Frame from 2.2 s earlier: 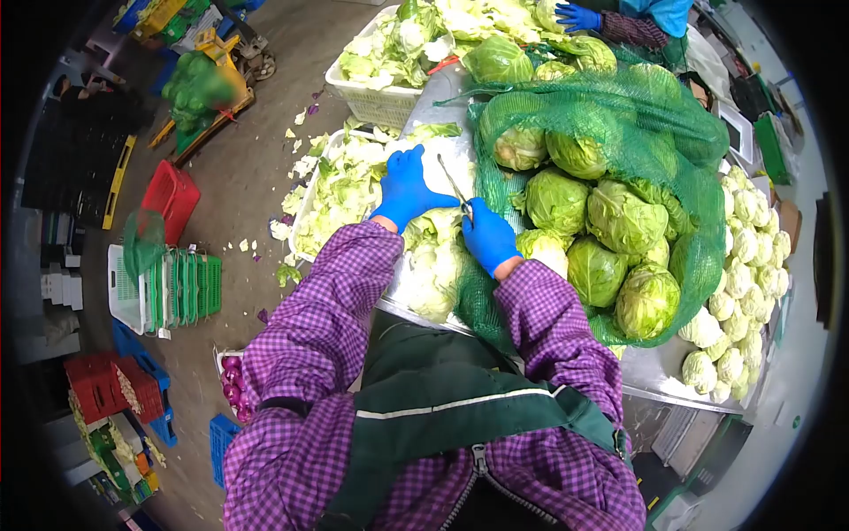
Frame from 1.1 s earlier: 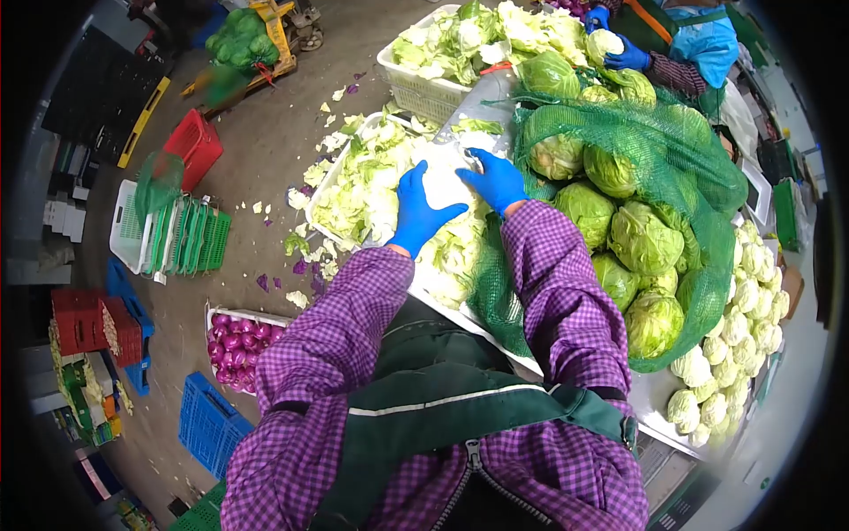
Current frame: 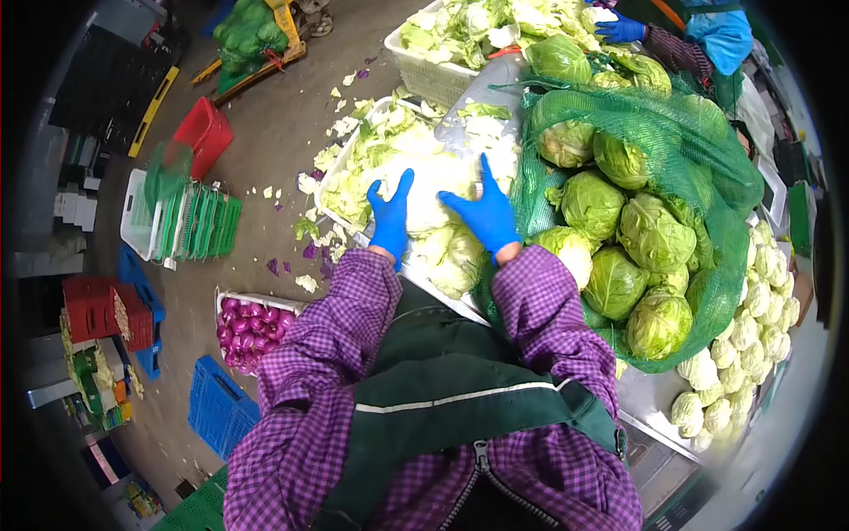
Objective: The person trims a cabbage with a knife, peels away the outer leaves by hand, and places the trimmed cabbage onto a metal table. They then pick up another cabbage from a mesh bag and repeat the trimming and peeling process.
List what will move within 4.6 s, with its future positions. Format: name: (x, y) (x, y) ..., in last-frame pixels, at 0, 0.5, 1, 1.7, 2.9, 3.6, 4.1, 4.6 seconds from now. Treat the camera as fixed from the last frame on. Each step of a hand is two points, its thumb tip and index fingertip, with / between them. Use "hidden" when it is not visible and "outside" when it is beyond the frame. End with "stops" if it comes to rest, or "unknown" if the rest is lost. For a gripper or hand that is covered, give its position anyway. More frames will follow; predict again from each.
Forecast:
pale white cabbage: (424, 194) (419, 186) (436, 178) (425, 172) (430, 165) (416, 179) (410, 175) (334, 183)
curved knife: (479, 173) (518, 171) (447, 187) (501, 158) (475, 145) (440, 148) (451, 142) (457, 133)
left hand: (412, 177)/(384, 181) (423, 220)/(378, 167) (441, 214)/(418, 145) (441, 202)/(393, 151) (443, 195)/(405, 144) (433, 212)/(397, 155) (423, 196)/(372, 166) (297, 196)/(320, 180)
right hand: (445, 195)/(486, 157) (504, 180)/(518, 168) (456, 208)/(471, 173) (482, 171)/(505, 154) (462, 161)/(483, 147) (441, 158)/(449, 143) (442, 170)/(456, 159) (435, 160)/(451, 154)

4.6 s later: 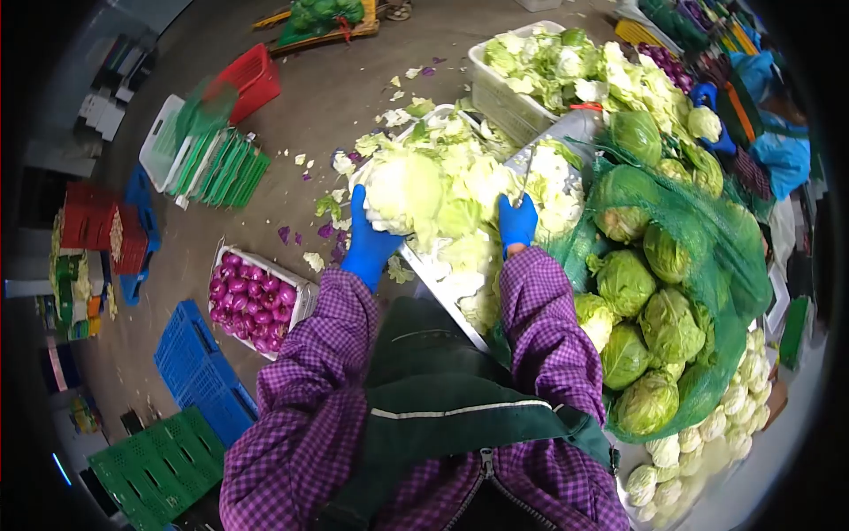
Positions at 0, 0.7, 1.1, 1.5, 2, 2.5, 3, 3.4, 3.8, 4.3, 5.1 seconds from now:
pale white cabbage: (402, 190) (411, 172) (430, 165) (437, 157) (447, 165) (432, 165) (434, 176) (443, 174) (437, 171) (439, 173) (452, 208)
curved knife: (527, 175) (532, 157) (502, 173) (560, 180) (522, 170) (520, 182) (547, 169) (482, 199) (574, 198) (590, 203) (551, 195)
left hand: (359, 190)/(388, 182) (375, 159)/(404, 148) (385, 151)/(421, 150) (398, 142)/(448, 146) (407, 148)/(449, 152) (379, 153)/(433, 148) (386, 159)/(439, 160) (399, 154)/(454, 156) (390, 163)/(447, 158) (389, 154)/(454, 165) (412, 168)/(455, 186)
right hand: (499, 195)/(514, 192) (487, 179)/(510, 171) (471, 182)/(493, 164) (514, 193)/(535, 186) (494, 171)/(514, 160) (483, 202)/(520, 173) (516, 193)/(519, 191) (462, 212)/(492, 180) (533, 205)/(545, 196) (547, 211)/(559, 207) (517, 209)/(533, 183)

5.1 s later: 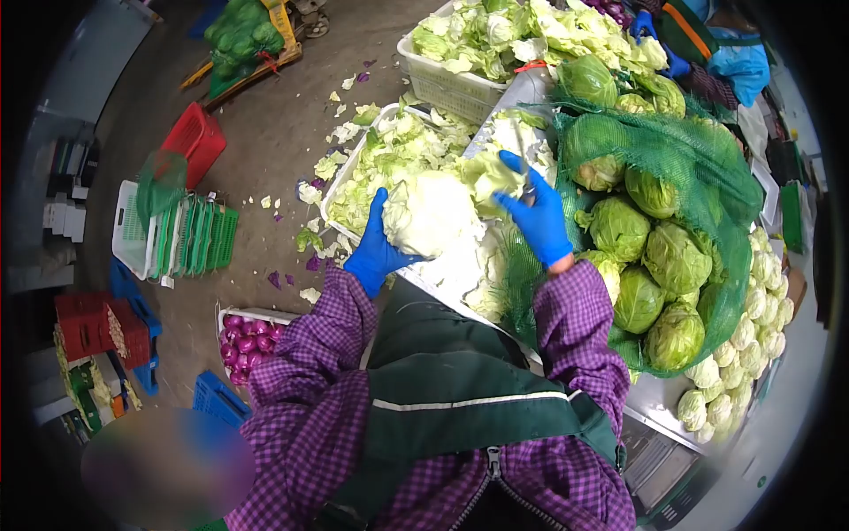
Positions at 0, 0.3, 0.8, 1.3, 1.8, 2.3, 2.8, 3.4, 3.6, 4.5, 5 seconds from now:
pale white cabbage: (428, 214) (433, 216) (434, 220) (435, 229) (428, 211) (428, 235) (419, 231) (422, 215) (408, 204) (396, 191) (409, 211)
curved knife: (524, 173) (499, 206) (489, 184) (503, 180) (511, 171) (551, 182) (487, 192) (558, 185) (553, 203) (479, 177) (492, 180)
left hand: (377, 187)/(425, 190) (388, 186)/(431, 193) (422, 232)/(418, 182) (425, 250)/(424, 186) (427, 236)/(409, 178) (384, 238)/(409, 199) (369, 213)/(401, 197) (384, 213)/(404, 187) (375, 208)/(390, 180) (343, 196)/(404, 180) (348, 188)/(406, 181)
right hand: (494, 197)/(502, 165) (476, 218)/(475, 196) (479, 220)/(487, 186) (494, 222)/(497, 187) (483, 205)/(488, 194) (521, 204)/(524, 205) (468, 228)/(468, 221) (512, 242)/(516, 220) (521, 260)/(522, 237) (447, 214)/(449, 200) (450, 223)/(455, 205)

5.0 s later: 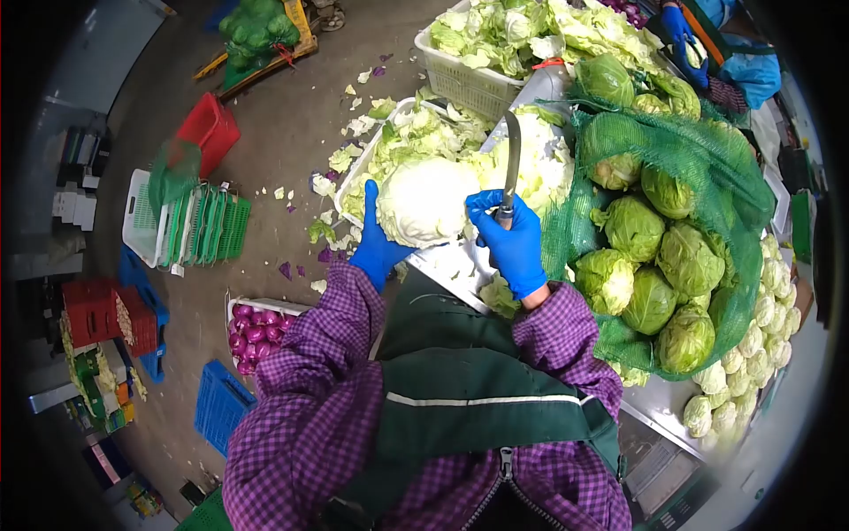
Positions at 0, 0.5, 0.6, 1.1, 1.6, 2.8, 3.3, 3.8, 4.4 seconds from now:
pale white cabbage: (427, 202) (436, 229) (438, 235) (446, 263) (454, 289) (467, 296) (473, 293) (480, 294) (463, 250)
curved knife: (512, 173) (455, 220) (478, 220) (465, 213) (485, 262) (505, 254) (496, 255) (510, 253) (577, 219)
left hand: (366, 177)/(425, 172) (394, 209)/(406, 206) (395, 212)/(411, 210) unknown
right hand: (469, 214)/(475, 197) (471, 238)/(470, 205) (480, 232)/(478, 207) (473, 244)/(471, 216) (487, 269)/(484, 253) (498, 265)/(495, 244) (495, 283)/(495, 238) (528, 276)/(511, 255) (538, 239)/(544, 227)

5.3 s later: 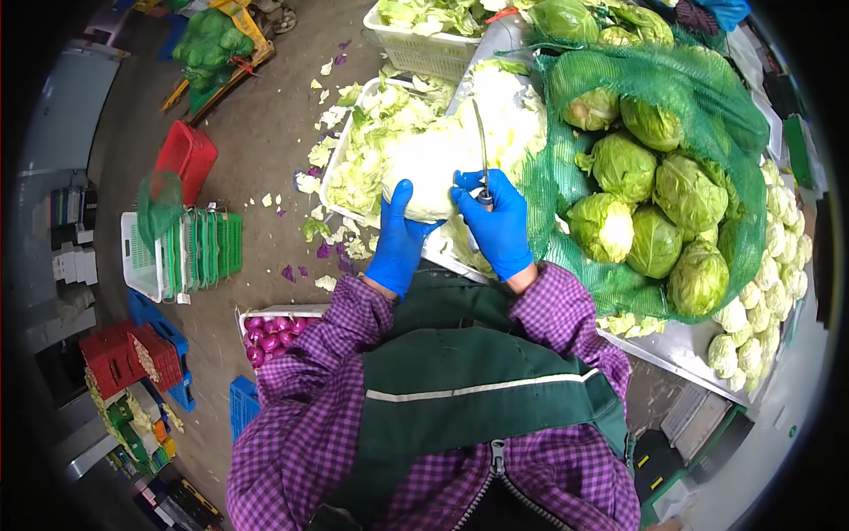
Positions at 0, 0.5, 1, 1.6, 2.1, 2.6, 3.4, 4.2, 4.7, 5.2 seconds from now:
pale white cabbage: (426, 178) (420, 151) (400, 171) (435, 192) (446, 183) (431, 165) (404, 175) (479, 157) (645, 297) (685, 418)
curved knife: (483, 159) (480, 141) (517, 147) (437, 188) (550, 109) (481, 168) (508, 158) (547, 131) (688, 299) (702, 442)
left hand: (398, 182)/(417, 171) (397, 163)/(404, 146) (365, 181)/(387, 139) (391, 160)/(429, 167) (417, 205)/(425, 141) (394, 178)/(412, 146) (347, 189)/(389, 150) (442, 235)/(405, 113) (613, 361)/(623, 261) (655, 440)/(699, 378)
right hand: (458, 195)/(464, 178) (453, 183)/(464, 164) (514, 189)/(516, 151) (480, 205)/(450, 154) (543, 134)/(551, 112) (475, 194)/(487, 139) (518, 188)/(520, 145) (543, 173)/(512, 145) (664, 334)/(654, 279) (686, 437)/(700, 427)

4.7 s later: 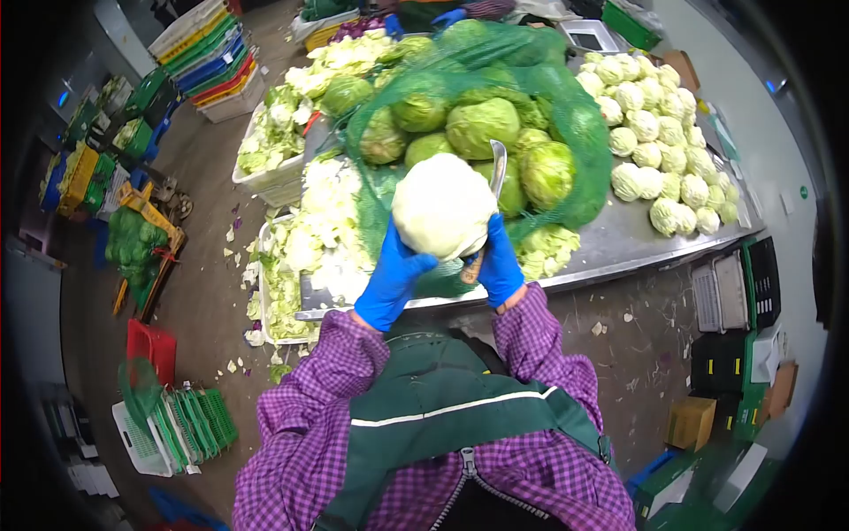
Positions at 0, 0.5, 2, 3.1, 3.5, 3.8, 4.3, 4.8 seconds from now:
pale white cabbage: (443, 206) (615, 260) (695, 142) hidden hidden hidden hidden hidden
curved knife: (496, 179) (672, 261) (716, 270) (599, 287) (484, 185) (320, 143) (281, 198) (334, 253)
yellowish-green cabbage: (442, 209) (442, 209) hidden (444, 208) (412, 219) (349, 310) (292, 339) (297, 339)
pile of loose cabbage leaves: (332, 226) (332, 226) (332, 226) (332, 226) (332, 226) (320, 229) (281, 271) (268, 268)
left hand: (427, 254)/(409, 200) (613, 305)/(586, 220) (700, 143)/(687, 127) (470, 209)/(412, 188) (393, 227)/(385, 214) (315, 310)/(334, 292) (261, 360)/(269, 336) (271, 362)/(277, 348)
right hand: (491, 216)/(466, 197) (643, 273)/(649, 252) (707, 265)/(704, 265) (584, 307)/(576, 302) (455, 216)/(450, 202) (327, 170)/(326, 160) (280, 219)/(284, 213) (337, 272)/(338, 256)

